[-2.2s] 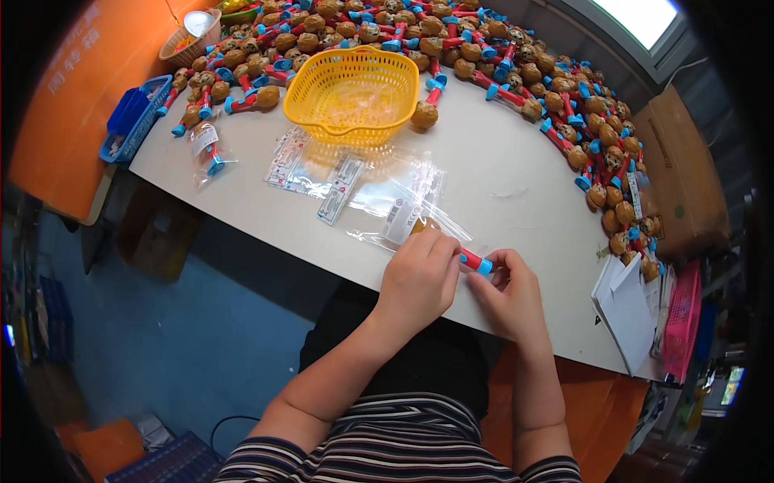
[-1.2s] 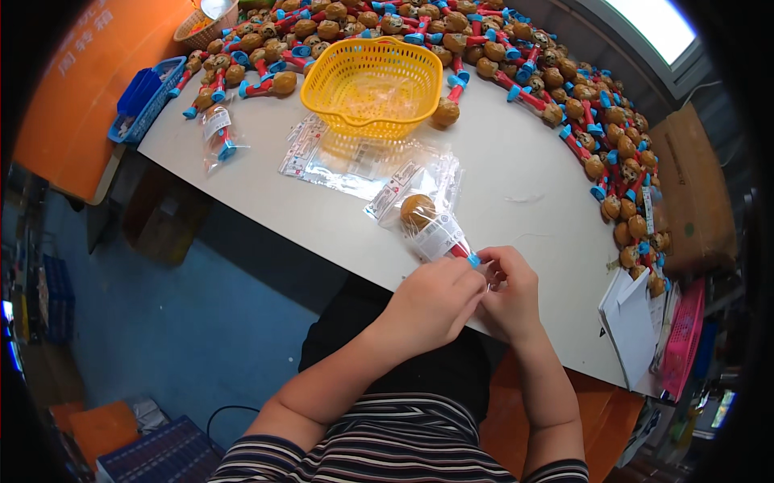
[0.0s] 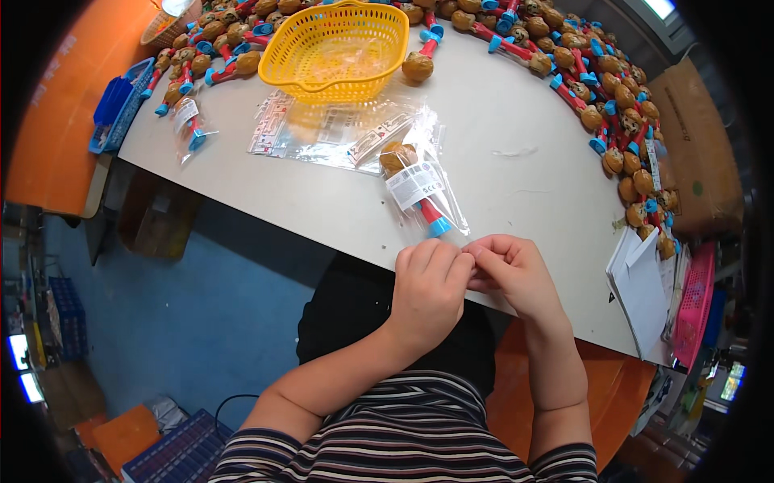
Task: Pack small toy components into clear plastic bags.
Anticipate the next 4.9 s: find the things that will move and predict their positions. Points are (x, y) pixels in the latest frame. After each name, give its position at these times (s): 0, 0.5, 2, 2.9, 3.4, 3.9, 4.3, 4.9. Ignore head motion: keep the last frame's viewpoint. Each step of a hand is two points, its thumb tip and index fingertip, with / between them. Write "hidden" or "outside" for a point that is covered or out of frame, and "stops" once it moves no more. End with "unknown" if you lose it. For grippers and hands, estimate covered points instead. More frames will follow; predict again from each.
toy with brown head, red stem and blue base: (415, 187) (423, 179) (438, 170) (427, 194) (419, 198) (438, 200) (431, 195) (241, 156)
clear plastic bag with label: (415, 184) (422, 180) (436, 173) (424, 190) (417, 194) (434, 197) (429, 192) (238, 155)
left hand: (466, 270)/(468, 260) (379, 253)/(368, 261) (433, 262)/(443, 243) (410, 263)/(408, 257) (399, 260)/(393, 255) (434, 184)/(369, 156) (424, 190)/(421, 154) (234, 135)/(234, 128)
right hand: (476, 246)/(462, 254) (480, 231)/(470, 241) (489, 244)/(489, 233) (479, 249)/(483, 248) (464, 252)/(477, 244) (476, 247)/(491, 230) (468, 257)/(471, 220) (395, 267)/(396, 226)

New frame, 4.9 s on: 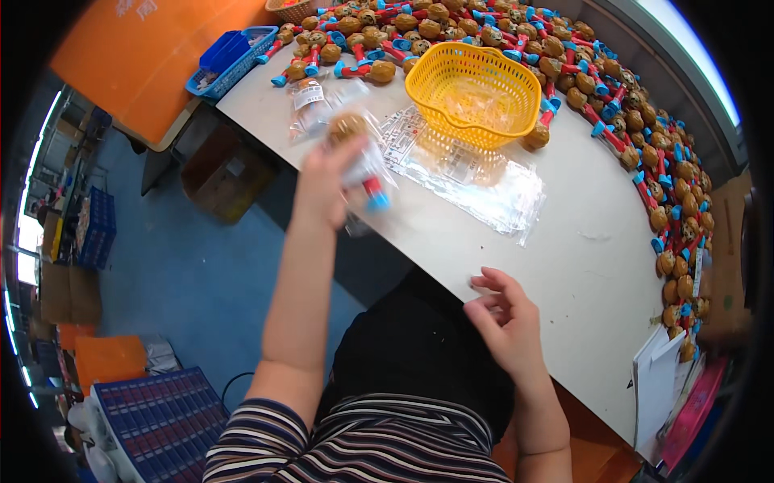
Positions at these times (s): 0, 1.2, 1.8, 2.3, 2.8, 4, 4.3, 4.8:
toy with brown head, red stem and blue base: (360, 159) (343, 114) stops
clear plastic bag with label: (358, 157) (343, 113) stops
toy with brown head, red stem and blue base: (666, 232) (666, 232) (666, 232) (666, 232) (633, 233) (548, 280) (531, 271) (516, 264)
clear plastic bag with label: hidden (456, 175) (478, 201) (473, 199) (474, 205) (500, 206) (491, 211) (498, 225)
left hand: (363, 139)/(361, 130) (491, 207)/(488, 200) (518, 266)/(508, 238) (472, 240)/(468, 234) (484, 257)/(489, 250) (529, 263)/(530, 254) (521, 266)/(523, 258) (530, 290)/(534, 283)
right hand: (472, 306)/(483, 271) (494, 292)/(489, 286) (513, 227)/(508, 242) (540, 244)/(533, 251) (616, 246)/(624, 248) (544, 301)/(547, 283) (521, 310)/(532, 280) (520, 309)/(539, 298)

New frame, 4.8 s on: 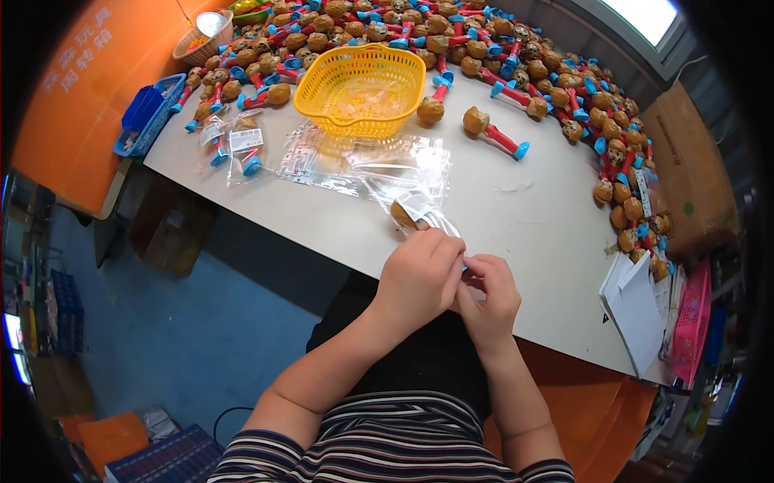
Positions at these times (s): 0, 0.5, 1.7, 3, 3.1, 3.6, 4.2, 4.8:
toy with brown head, red stem and blue base: (429, 235) (411, 225) (387, 226) (413, 203) (413, 203) (418, 208) (420, 210) (416, 219)
clear plastic bag with label: (409, 205) (400, 214) (391, 216) (421, 201) (421, 201) (422, 204) stops
left hand: (455, 256)/(456, 249) (445, 277)/(445, 268) (440, 295)/(438, 286) (353, 129)/(348, 112) (363, 155)/(359, 133) (417, 296)/(425, 244) (416, 281)/(413, 254) (413, 283)/(406, 260)
right hand: (454, 278)/(468, 262) (447, 269)/(465, 246) (454, 270)/(440, 276) (484, 259)/(484, 249) (487, 258)/(489, 244) (462, 254)/(456, 242) (463, 261)/(458, 246) (465, 274)/(455, 260)

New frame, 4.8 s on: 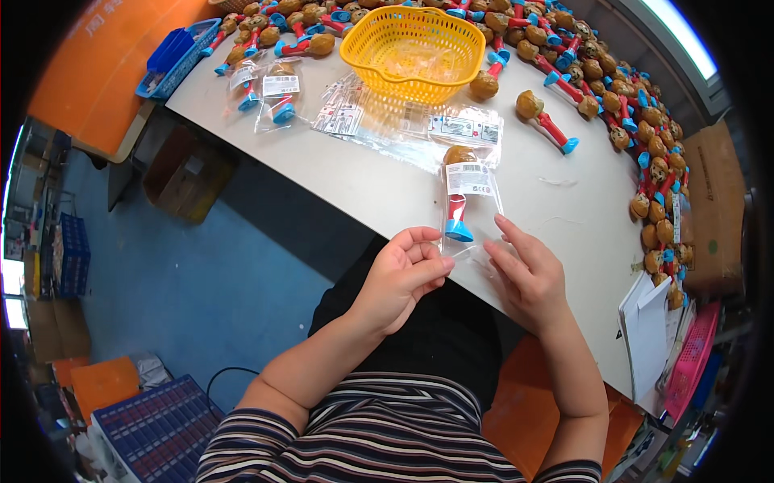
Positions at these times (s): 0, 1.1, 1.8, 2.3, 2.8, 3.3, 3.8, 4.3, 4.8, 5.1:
toy with brown head, red stem and blue base: (458, 193) (468, 203) (474, 217) (467, 218) (466, 217) (473, 210) (469, 197) (471, 214) (465, 206) (465, 211)
clear plastic bag with label: (468, 184) (474, 198) (480, 209) (474, 210) (472, 210) (476, 203) (470, 190) (462, 199) (450, 194) (458, 198)
left hand: (446, 261)/(440, 235) (447, 299)/(457, 264) (455, 281)/(448, 276) (449, 292)/(450, 285) (444, 268)/(442, 262) (488, 200)/(439, 143) (494, 166)/(430, 137) (466, 149)/(466, 158) (418, 133)/(445, 140) (423, 149)/(456, 154)
right hand: (499, 260)/(492, 244) (504, 272)/(502, 254) (502, 294)/(503, 284) (495, 298)/(501, 279) (499, 275)/(506, 276) (504, 272)/(521, 257) (465, 258)/(500, 234) (482, 256)/(502, 227) (499, 238)/(499, 223) (487, 247)/(480, 233)

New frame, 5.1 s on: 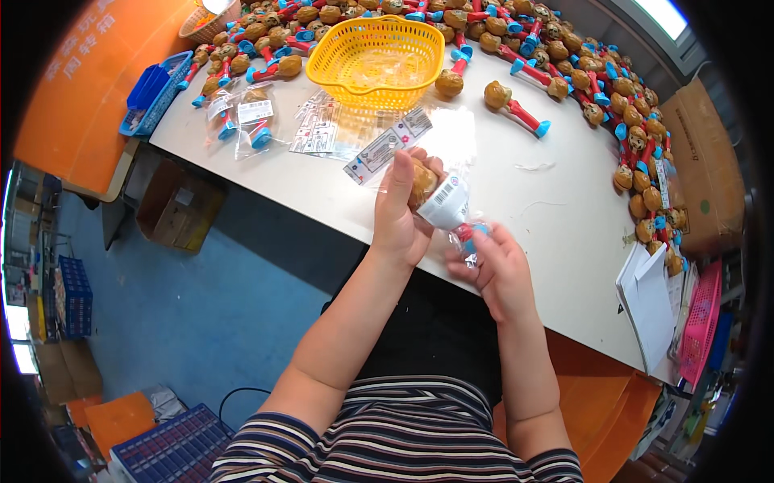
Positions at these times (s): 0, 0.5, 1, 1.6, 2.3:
toy with brown head, red stem and blue base: (444, 208) (432, 207) (434, 207) (416, 216) (238, 98)
clear plastic bag with label: (435, 197) (425, 196) (425, 194) (405, 203) (236, 90)
left hand: (391, 154)/(426, 154) (365, 146)/(409, 151) (351, 164)/(407, 152) (310, 182)/(393, 162) (228, 73)/(230, 83)
right hand: (471, 240)/(462, 227) (472, 237)/(476, 207) (468, 235)/(453, 223) (449, 245)/(448, 226) (440, 248)/(438, 232)

